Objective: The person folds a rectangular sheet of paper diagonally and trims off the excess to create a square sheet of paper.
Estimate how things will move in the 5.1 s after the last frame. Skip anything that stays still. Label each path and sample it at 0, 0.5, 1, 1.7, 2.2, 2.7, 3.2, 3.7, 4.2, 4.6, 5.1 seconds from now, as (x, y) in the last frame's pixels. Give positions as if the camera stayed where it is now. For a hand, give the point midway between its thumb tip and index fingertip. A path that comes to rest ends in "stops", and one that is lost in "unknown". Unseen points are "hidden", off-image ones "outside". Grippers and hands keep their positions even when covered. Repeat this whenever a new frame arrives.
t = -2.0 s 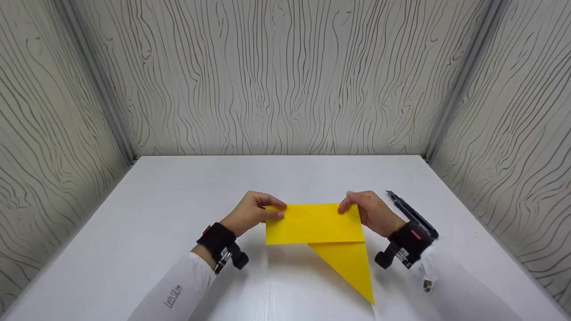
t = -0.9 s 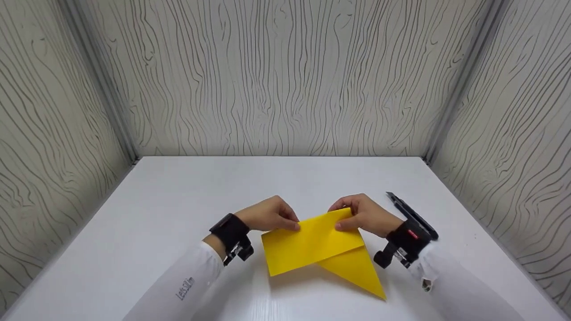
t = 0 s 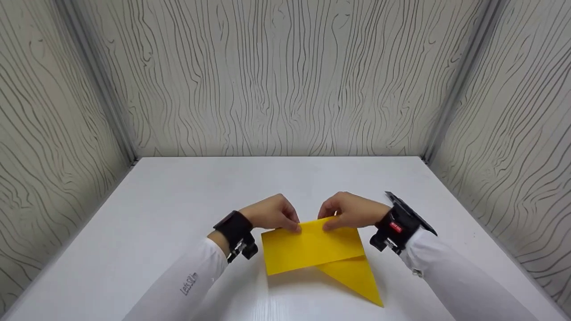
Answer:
yellow sheet of paper: (319, 250) (318, 250) (316, 251) (311, 249) (310, 248) (307, 245) (311, 239) (311, 232) stops
left hand: (308, 238) (307, 237) (309, 235) (306, 232) (297, 232) (292, 229) (284, 224) (281, 216) (279, 213) (276, 213) (280, 206)
right hand: (328, 234) (321, 232) (317, 232) (322, 230) (328, 230) (334, 229) (338, 222) (344, 217) (346, 212) (346, 215) (345, 230)

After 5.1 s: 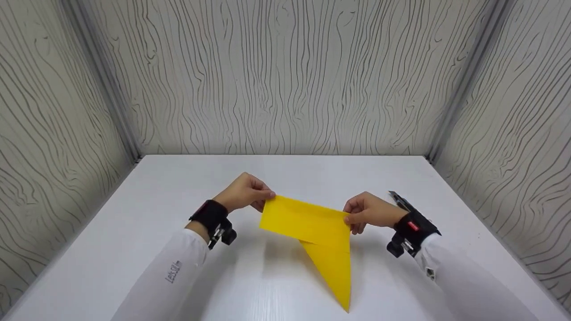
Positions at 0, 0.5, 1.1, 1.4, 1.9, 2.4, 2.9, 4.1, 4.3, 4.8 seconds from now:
left hand: (283, 205) (291, 209) (298, 207) (314, 241) (318, 258) (319, 257) (320, 260) (325, 264) stops
right hand: (348, 229) (332, 239) (333, 237) (335, 241) (341, 247) (332, 240) (326, 246) (332, 249) (332, 250) unknown

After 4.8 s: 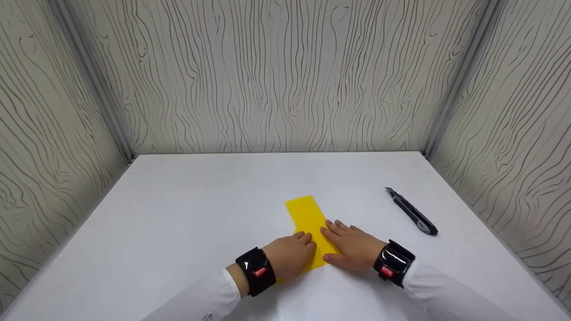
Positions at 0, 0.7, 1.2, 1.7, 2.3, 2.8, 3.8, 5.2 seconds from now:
yellow sheet of paper: (315, 231) (314, 230) (304, 220) (301, 221) (301, 219) (300, 219) (298, 220) (296, 217)
black and grey utility knife: (412, 211) (412, 211) (412, 211) (407, 209) (385, 213) (361, 230) (331, 259) (348, 246)
left hand: (319, 262) (320, 262) (308, 254) (304, 251) (305, 247) (301, 254) (301, 255) (311, 253)

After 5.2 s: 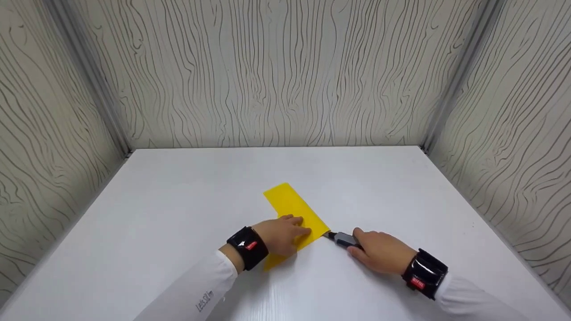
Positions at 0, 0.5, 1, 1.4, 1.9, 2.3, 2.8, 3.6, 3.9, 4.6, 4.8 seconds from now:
left hand: (310, 247) (312, 247) (320, 237) (322, 240) (318, 245) stops
right hand: (358, 256) (361, 254) (357, 253) (360, 252) (359, 252) (356, 254) (357, 252) (356, 248) (357, 246) (355, 244) (354, 242)

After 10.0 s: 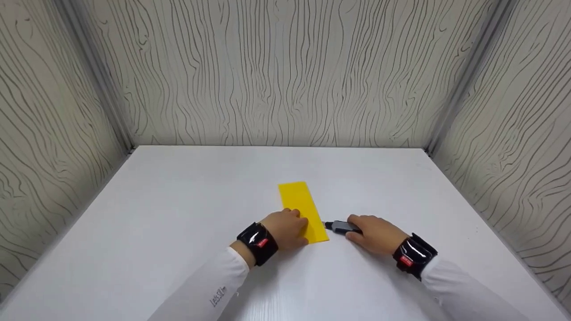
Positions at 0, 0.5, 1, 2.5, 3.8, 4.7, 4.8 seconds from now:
black and grey utility knife: (344, 227) (343, 225) (340, 223) (339, 219) (338, 215) stops
right hand: (353, 240) (352, 238) (350, 237) (348, 232) (345, 227) stops

